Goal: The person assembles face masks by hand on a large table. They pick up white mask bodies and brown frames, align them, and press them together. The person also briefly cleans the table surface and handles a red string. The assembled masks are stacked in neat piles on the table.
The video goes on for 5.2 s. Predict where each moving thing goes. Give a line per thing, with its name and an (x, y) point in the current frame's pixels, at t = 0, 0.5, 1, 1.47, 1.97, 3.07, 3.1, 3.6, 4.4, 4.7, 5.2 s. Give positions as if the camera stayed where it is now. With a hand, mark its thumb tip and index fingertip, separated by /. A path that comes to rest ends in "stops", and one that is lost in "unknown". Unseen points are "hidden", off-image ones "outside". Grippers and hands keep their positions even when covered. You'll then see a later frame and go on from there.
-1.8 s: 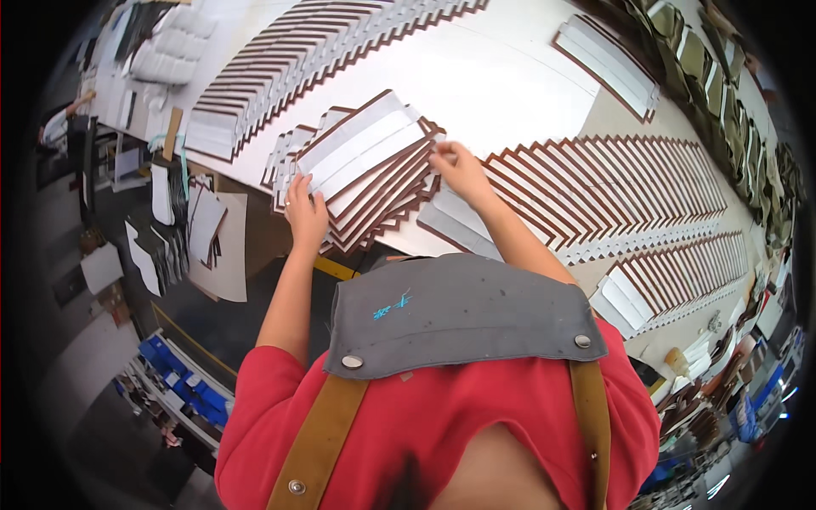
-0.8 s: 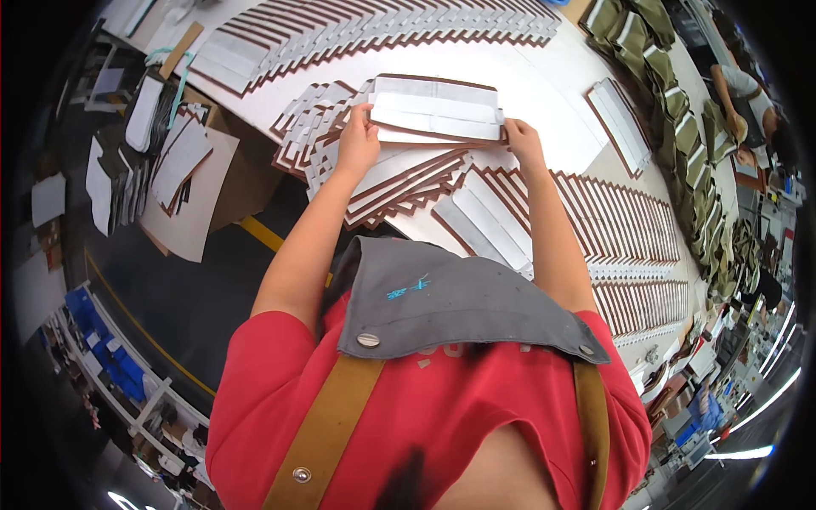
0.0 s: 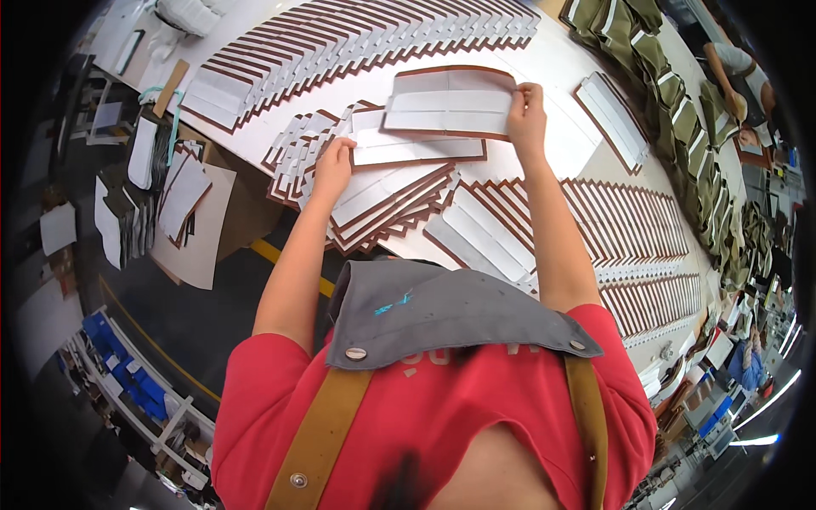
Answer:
bunch of white brown-edged panels: (436, 117) (413, 138) (412, 139) (410, 138) (453, 110) (590, 122) (591, 123) stops
bunch of white brown-edged panels: hidden hidden hidden hidden (384, 175) hidden hidden (389, 169) (379, 172) (383, 169) (392, 158)
left hand: (348, 146)/(350, 139) (354, 148)/(350, 150) (354, 149)/(343, 154) (355, 152)/(340, 150) (395, 106)/(393, 99) (563, 86)/(560, 67) (563, 85)/(560, 65) (347, 157)/(342, 138) (326, 217)/(318, 213) (313, 199)/(306, 197) (333, 211)/(320, 200)
right hand: (517, 92)/(519, 88) (474, 127)/(475, 129) (471, 130)/(475, 132) (475, 126)/(486, 115) (517, 121)/(518, 125) (629, 154)/(630, 162) (631, 155)/(632, 163) (482, 143)/(479, 143) (442, 143)/(443, 150) (450, 144)/(452, 134) (466, 130)/(468, 128)

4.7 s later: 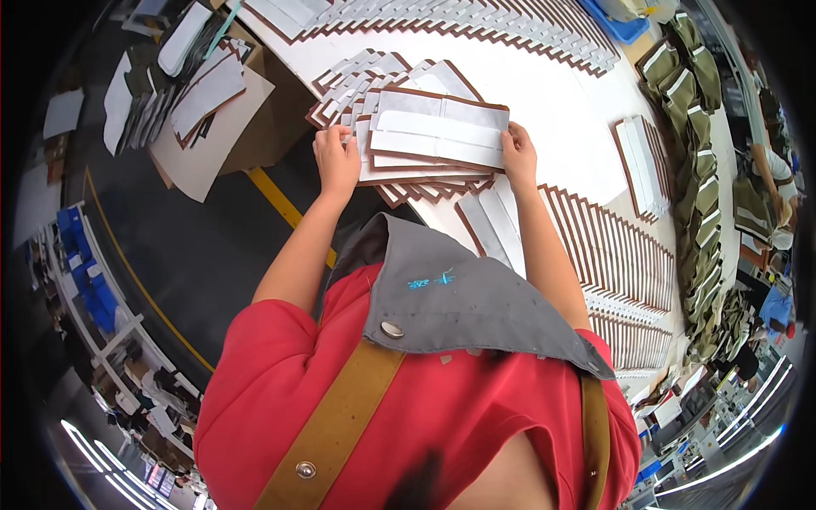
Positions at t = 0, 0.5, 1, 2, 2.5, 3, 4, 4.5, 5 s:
bunch of white brown-edged panels: (436, 131) (447, 125) (429, 149) (426, 146) (427, 145) (464, 124) (614, 157) (617, 158) (623, 158)
bunch of white brown-edged panels: hidden hidden hidden hidden hidden hidden (453, 163) (453, 163) (438, 149)
left hand: (352, 137)/(345, 133) (366, 156)/(356, 141) (363, 147)/(364, 154) (362, 144)/(351, 146) (364, 145)/(351, 146) (392, 108)/(381, 105) (602, 109)/(596, 99) (605, 110)/(602, 95) (390, 109)/(388, 94)
right hand: (505, 133)/(508, 125) (524, 125)/(525, 125) (493, 141)/(493, 143) (494, 113)/(494, 110) (491, 126)/(494, 129) (528, 128)/(525, 135) (637, 193)/(634, 201) (647, 200)/(642, 207) (523, 155)/(519, 154)

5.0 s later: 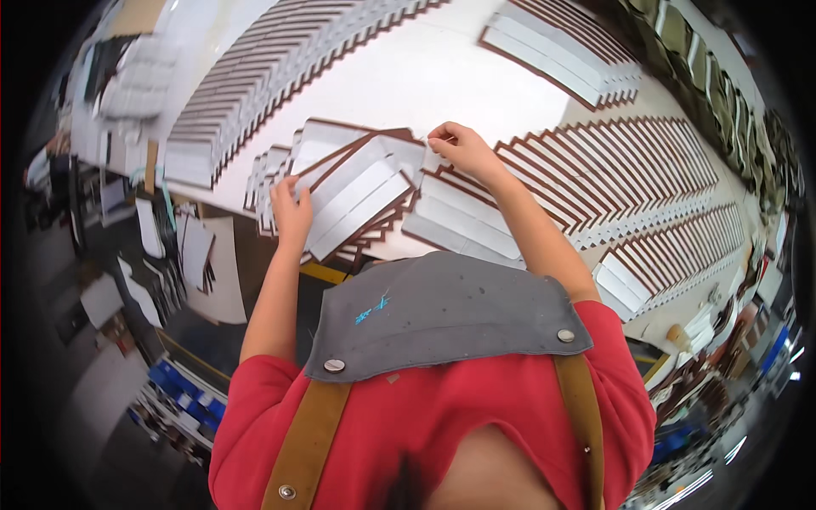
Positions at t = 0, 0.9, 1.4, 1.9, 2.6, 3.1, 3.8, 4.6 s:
bunch of white brown-edged panels: (354, 198) (358, 194) (344, 199) (345, 200) (344, 195) (345, 195) (358, 150) (485, 74)
left hand: (305, 189)/(295, 178) (322, 228)/(307, 224) (301, 221)/(297, 225) (301, 223)/(297, 225) (302, 221)/(297, 225) (304, 220)/(297, 224) (306, 220)/(289, 220) (419, 61)/(418, 62)
right hand: (431, 143)/(433, 142) (417, 158)/(418, 151) (396, 168)/(410, 168) (400, 151)/(409, 143) (393, 156)/(406, 145) (387, 160)/(390, 155) (417, 129)/(414, 123) (560, 85)/(554, 86)

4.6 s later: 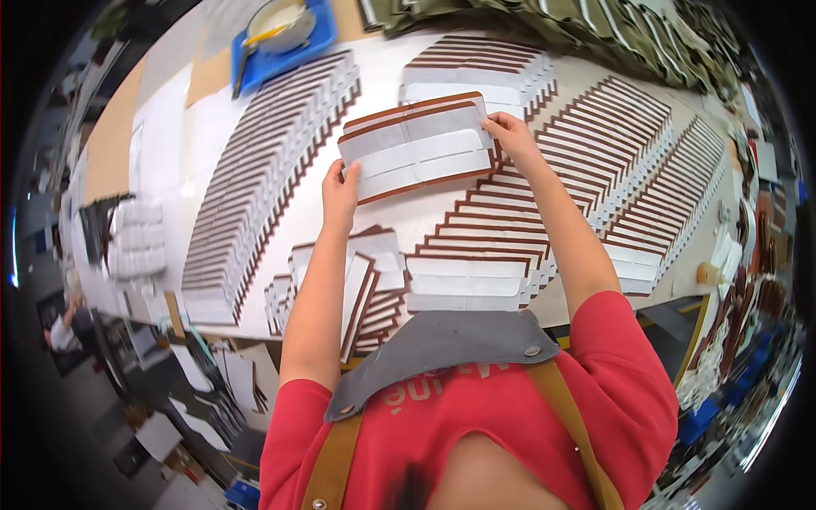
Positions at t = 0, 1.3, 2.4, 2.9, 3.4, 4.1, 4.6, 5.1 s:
bunch of white brown-edged panels: (417, 148) (451, 111) stops
bunch of white brown-edged panels: (351, 296) (351, 296) (349, 256) (360, 290) stops
left hand: (358, 163)/(359, 162) (377, 123)/(363, 114) (329, 349)/(314, 348) (326, 351)/(334, 349) (328, 345)/(334, 347) stops
right hand: (484, 122)/(480, 124) (527, 99)/(530, 107) (358, 220)/(359, 219) (362, 269)/(368, 267) (359, 253)/(369, 246) (355, 263)/(366, 258) stops

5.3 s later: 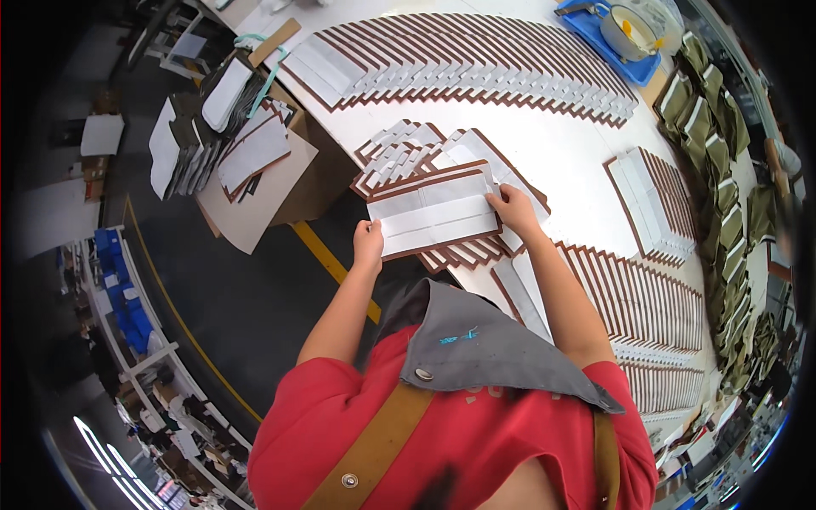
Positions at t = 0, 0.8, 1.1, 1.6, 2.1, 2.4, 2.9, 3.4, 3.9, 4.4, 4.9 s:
bunch of white brown-edged panels: (433, 212) (584, 185) (625, 194) (619, 194) (617, 192) (617, 191) (620, 195) (616, 192) (616, 193) (624, 192) (624, 192)
left hand: (378, 219)/(379, 225) (549, 139)/(551, 122) (604, 143)/(608, 130) (603, 145)/(608, 131) (600, 144)/(604, 131) (600, 144)/(603, 130) (585, 143)/(588, 128) (585, 145)/(590, 131) (596, 210)/(610, 198) (600, 196)/(606, 188) (530, 190)/(537, 186)
right hand: (488, 195)/(500, 202) (610, 229)/(607, 234) (642, 238)/(637, 242) (639, 234)/(636, 244) (637, 234)/(635, 244) (637, 234)/(636, 244) (646, 240)/(643, 243) (633, 235)/(639, 239) (633, 233)/(636, 237) (746, 283)/(758, 278) (642, 295)/(640, 287)

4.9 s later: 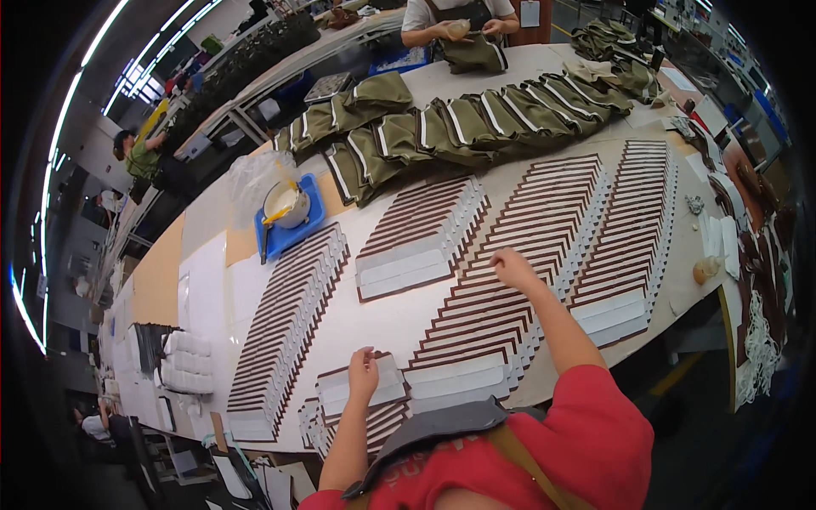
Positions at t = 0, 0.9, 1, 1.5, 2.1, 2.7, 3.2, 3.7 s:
left hand: (372, 359)/(372, 351) (426, 434)/(427, 431) (425, 436)/(425, 433) (414, 471)/(413, 462) (427, 452)/(398, 430) (397, 479)/(395, 476) (357, 457)/(363, 453) (342, 443)/(343, 439)
right hand: (499, 264)/(492, 264) (428, 418)/(436, 419) (425, 423)/(439, 425) (423, 331)/(388, 345) (373, 388)/(344, 406) (381, 455)/(391, 454) (365, 405)/(358, 395) (369, 401)/(364, 396)

